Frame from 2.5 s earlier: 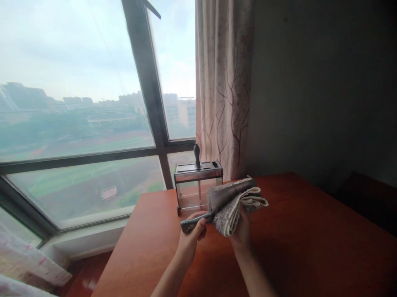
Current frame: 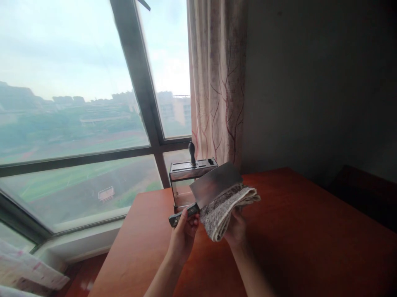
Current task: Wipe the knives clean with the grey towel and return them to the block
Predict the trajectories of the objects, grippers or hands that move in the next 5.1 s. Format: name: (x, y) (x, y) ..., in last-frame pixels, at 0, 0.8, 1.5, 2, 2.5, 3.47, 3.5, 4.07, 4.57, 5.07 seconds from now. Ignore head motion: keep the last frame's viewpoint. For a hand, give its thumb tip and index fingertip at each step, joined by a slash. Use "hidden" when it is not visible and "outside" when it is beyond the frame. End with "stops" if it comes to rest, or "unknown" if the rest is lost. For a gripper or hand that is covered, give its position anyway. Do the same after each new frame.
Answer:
steel cleaver with black handle: (208, 191) (213, 201) (213, 191) (210, 189) (214, 194) (221, 201) (221, 201) (220, 198) (206, 199) (198, 201)
folded grey towel: (242, 202) (241, 200) (214, 208) (218, 208) (227, 205) (243, 202) (243, 202) (233, 205) (241, 197) (235, 203)
left hand: (187, 211)/(192, 211) (194, 215)/(197, 212) (199, 215)/(189, 199) (193, 214)/(190, 198) (201, 217)/(191, 198) (204, 220)/(207, 214) (204, 220)/(206, 213) (207, 222)/(209, 211) (176, 209)/(185, 206) (174, 206)/(183, 212)

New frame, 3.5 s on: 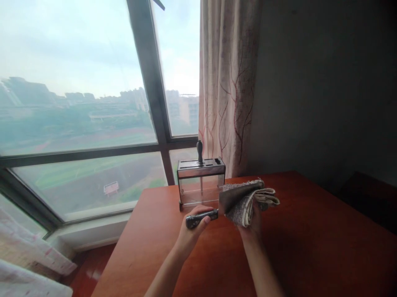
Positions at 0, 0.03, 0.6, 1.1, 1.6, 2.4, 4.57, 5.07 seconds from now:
steel cleaver with black handle: (227, 200) (227, 200) (226, 198) (212, 197) (204, 199) (204, 202) (199, 205) (202, 197)
folded grey towel: (249, 202) (249, 202) (238, 204) (247, 197) (241, 203) (242, 209) hidden (242, 211)
left hand: (210, 218)/(213, 212) (210, 218)/(212, 211) (212, 220)/(215, 209) (183, 205)/(192, 203) (181, 202)/(189, 209) (180, 204)/(187, 207) (177, 201)/(177, 212) (178, 198)/(179, 210)
right hand: (251, 197)/(247, 193) (251, 197)/(246, 193) (238, 198)/(230, 195) (247, 194)/(248, 187) (240, 198)/(239, 191) (245, 196)/(234, 194) unknown

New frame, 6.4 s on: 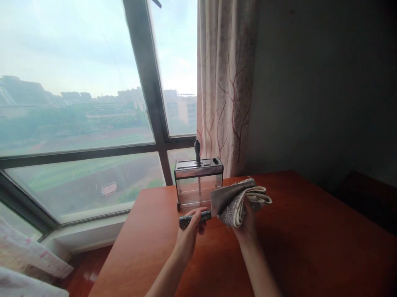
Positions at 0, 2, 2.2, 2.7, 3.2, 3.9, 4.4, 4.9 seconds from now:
steel cleaver with black handle: (220, 200) (216, 198) (216, 196) (218, 200) (206, 198) (205, 202) (207, 200) hidden
folded grey towel: (242, 203) (236, 210) (231, 208) (258, 201) (230, 206) (229, 207) (261, 204) (218, 215)
left hand: (200, 212)/(206, 211) (192, 208)/(200, 209) (194, 209)/(202, 209) (194, 207)/(200, 206) (187, 203)/(194, 204) (191, 205)/(198, 206) (187, 202)/(193, 204) unknown
right hand: (243, 196)/(238, 192) (236, 210)/(234, 202) (232, 204)/(229, 201) (257, 197)/(255, 193) (225, 216)/(225, 197) (227, 214)/(224, 196) (246, 210)/(250, 204) (220, 219)/(211, 203)

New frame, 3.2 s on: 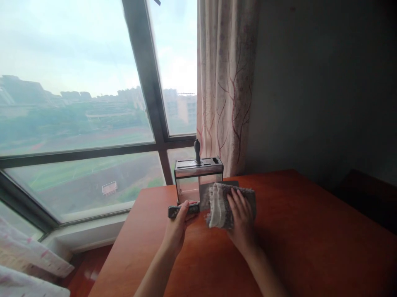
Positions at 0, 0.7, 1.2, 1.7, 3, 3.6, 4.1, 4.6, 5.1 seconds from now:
steel cleaver with black handle: (206, 198) (205, 202) (207, 200) hidden (209, 200) (208, 196) (209, 204) (205, 206) (193, 214)
folded grey towel: (230, 205) (229, 206) (261, 203) (218, 214) (242, 201) (250, 204) (249, 209) (250, 211) (232, 229)
right hand: (225, 215)/(225, 196) (227, 214)/(224, 196) (246, 210)/(250, 204) (220, 219)/(211, 203) (242, 208)/(237, 193) (245, 209)/(245, 199) (251, 204)/(248, 198) (248, 203)/(245, 199) (228, 225)/(223, 213)

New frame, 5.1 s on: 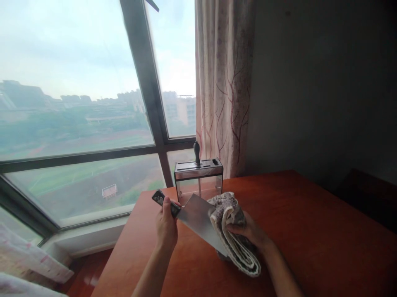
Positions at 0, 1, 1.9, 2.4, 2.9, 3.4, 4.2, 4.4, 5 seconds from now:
steel cleaver with black handle: (194, 216) (191, 213) (203, 226) (199, 226) (197, 225) (189, 219) (180, 211) (180, 208) (192, 221)
folded grey towel: (233, 231) (209, 222) (214, 213) (217, 214) (219, 216) (211, 241) (205, 238) (206, 242) (207, 224)
left hand: (168, 198)/(177, 206) (177, 177)/(185, 187) (198, 182)/(205, 176) (195, 180)/(205, 178) (192, 179)/(202, 179) (183, 177)/(193, 178) (163, 175)/(174, 178) (156, 175)/(168, 177) (184, 178)/(193, 185)
right hand: (228, 227)/(224, 215) (204, 214)/(206, 203) (209, 214)/(207, 194) (214, 219)/(210, 202) (214, 219)/(212, 198) (208, 241)/(206, 226) (196, 229)/(197, 218) (197, 240)/(197, 227) (198, 211)/(199, 199)

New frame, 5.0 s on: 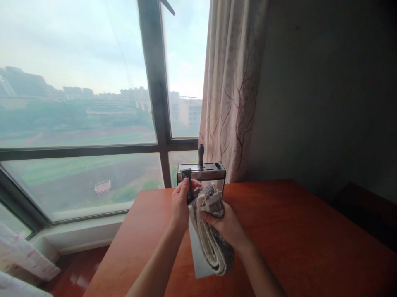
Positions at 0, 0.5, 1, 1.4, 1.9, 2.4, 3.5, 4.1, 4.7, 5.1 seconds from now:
steel cleaver with black handle: (195, 224) (180, 211) (202, 196) (209, 206) (207, 207) (211, 200) (220, 206) stops
folded grey towel: (210, 229) (204, 247) (234, 218) (248, 216) (247, 217) (243, 221) (252, 212) (247, 214) (243, 214) (264, 212)
left hand: (189, 179)/(197, 187) (156, 175)/(167, 179) (175, 184)/(183, 188) (188, 199)/(190, 202) (184, 205)/(189, 215) (185, 207)/(192, 214) (198, 213)/(198, 224) (199, 214)/(200, 222) (203, 216)/(206, 225) (195, 211)/(199, 218)
right hand: (201, 214)/(202, 202) (198, 243)/(198, 231) (241, 207)/(237, 200) (256, 207)/(247, 202) (253, 210)/(243, 206) (253, 212)/(246, 207) (261, 211)/(253, 205) (243, 221)/(245, 208) (238, 215)/(239, 208) (259, 212)/(262, 205)

